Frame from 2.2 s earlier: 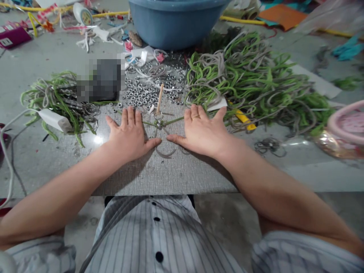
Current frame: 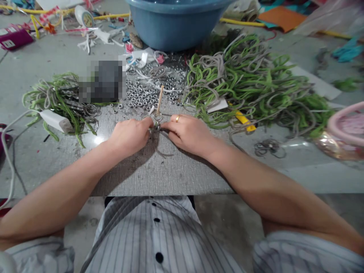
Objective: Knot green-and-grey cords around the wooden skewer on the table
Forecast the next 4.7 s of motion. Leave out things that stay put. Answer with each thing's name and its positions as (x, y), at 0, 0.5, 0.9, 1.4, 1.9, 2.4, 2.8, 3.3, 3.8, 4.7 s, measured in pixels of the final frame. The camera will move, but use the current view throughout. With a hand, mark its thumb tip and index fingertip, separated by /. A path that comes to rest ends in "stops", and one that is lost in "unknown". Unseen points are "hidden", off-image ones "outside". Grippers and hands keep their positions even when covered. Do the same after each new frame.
left hand: (143, 130)/(146, 127) (152, 132)/(148, 130) (147, 137)/(146, 138) (149, 141)/(145, 144) (144, 132)/(153, 128) (155, 135)/(149, 130) (150, 135)/(146, 137) (146, 140)/(143, 144) (147, 125)/(137, 134) (146, 125)/(150, 128)
right hand: (169, 130)/(161, 130) (163, 132)/(164, 129) (166, 132)/(165, 132) (166, 137)/(168, 140) (168, 130)/(162, 128) (163, 134)/(163, 129) (167, 134)/(167, 134) (168, 139)/(170, 143) (165, 126)/(172, 132) (168, 115)/(164, 116)

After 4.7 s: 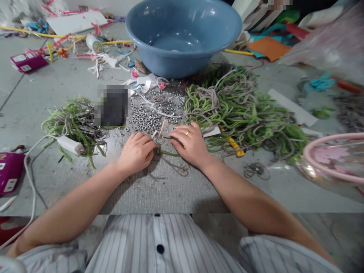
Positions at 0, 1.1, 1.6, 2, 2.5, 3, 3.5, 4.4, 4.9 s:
left hand: (151, 147)/(155, 149) (153, 151)/(154, 153) (157, 150)/(158, 148) (152, 151)/(154, 153) (156, 152)/(158, 149) (156, 151)/(159, 149) (156, 151)/(160, 148) (155, 149)/(159, 148) (161, 149)/(156, 150)
right hand: (171, 138)/(167, 137) (160, 156)/(164, 157) (166, 151)/(167, 151) (165, 152)/(166, 155) (166, 157)/(163, 156) (166, 152)/(164, 151) (166, 154)/(164, 153) (160, 159)/(165, 161) (163, 156)/(170, 160)

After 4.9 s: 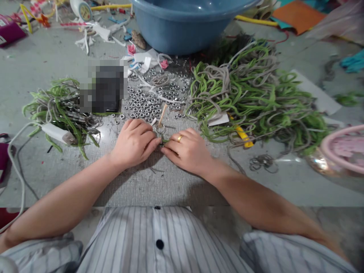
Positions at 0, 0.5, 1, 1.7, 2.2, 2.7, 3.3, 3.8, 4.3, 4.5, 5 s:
left hand: (158, 139)/(153, 140) (148, 135)/(144, 131) (151, 145)/(147, 147) (156, 166)/(145, 155) (141, 140)/(139, 138) (140, 138)/(137, 142) (155, 132)/(149, 137) (153, 141)/(157, 125) (161, 145)/(159, 147) (159, 145)/(158, 148) (155, 147)/(154, 150)
right hand: (161, 147)/(169, 150) (173, 137)/(174, 138) (155, 153)/(160, 150) (163, 147)/(168, 151) (164, 143)/(173, 149) (169, 137)/(171, 144) (156, 156)/(159, 149) (164, 145)/(164, 148) (166, 145)/(165, 149) (167, 144)/(167, 149) (168, 145)/(170, 148)

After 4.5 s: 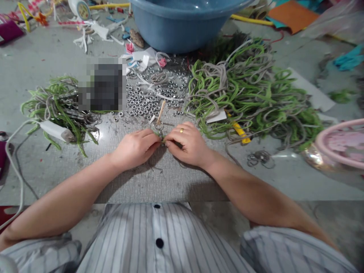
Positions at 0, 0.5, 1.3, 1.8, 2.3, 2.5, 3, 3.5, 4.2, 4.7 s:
left hand: (158, 142)/(156, 145) (153, 145)/(153, 147) (156, 144)/(154, 146) (157, 143)/(154, 145) (159, 145)/(156, 143) (159, 145)/(158, 143) (158, 146)/(157, 142) (159, 145)/(157, 142) (160, 147)/(158, 143) (164, 149)/(161, 147)
right hand: (166, 140)/(166, 146) (167, 142)/(168, 145) (165, 144)/(164, 144) (163, 143)/(165, 147) (164, 144)/(167, 148) (168, 141)/(170, 146) (178, 129)/(181, 133) (179, 131)/(183, 134) (174, 151)/(180, 154) (168, 137)/(173, 140)

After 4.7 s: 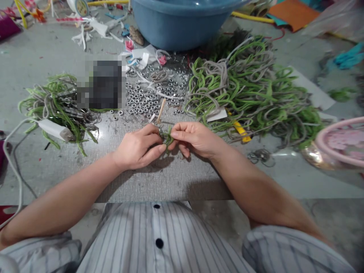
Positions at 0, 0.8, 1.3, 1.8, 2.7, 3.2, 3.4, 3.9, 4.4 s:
left hand: (165, 148)/(161, 146) (168, 150)/(157, 144) (174, 173)/(155, 165) (165, 150)/(162, 152) (157, 155)/(154, 155) (153, 155)/(151, 156) (154, 156)/(151, 158) (154, 156)/(151, 158) (156, 152)/(154, 154)
right hand: (168, 136)/(173, 138) (168, 137)/(175, 139) (170, 134)/(177, 136) (168, 138)/(175, 139) (171, 137)/(167, 136) (172, 135)/(168, 134) (172, 135)/(168, 135) (176, 131)/(172, 131) (176, 140)/(168, 139)

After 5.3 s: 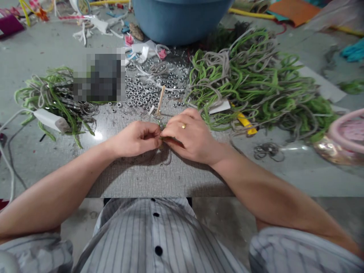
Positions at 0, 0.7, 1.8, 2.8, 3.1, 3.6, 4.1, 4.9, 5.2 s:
left hand: (161, 144)/(155, 146) (162, 136)/(152, 143) (159, 130)/(158, 134) (158, 138)/(157, 140) stops
right hand: (164, 137)/(159, 138) (169, 128)/(164, 129) (165, 130)/(161, 132) (169, 136)/(169, 140) (168, 135)/(169, 139) stops

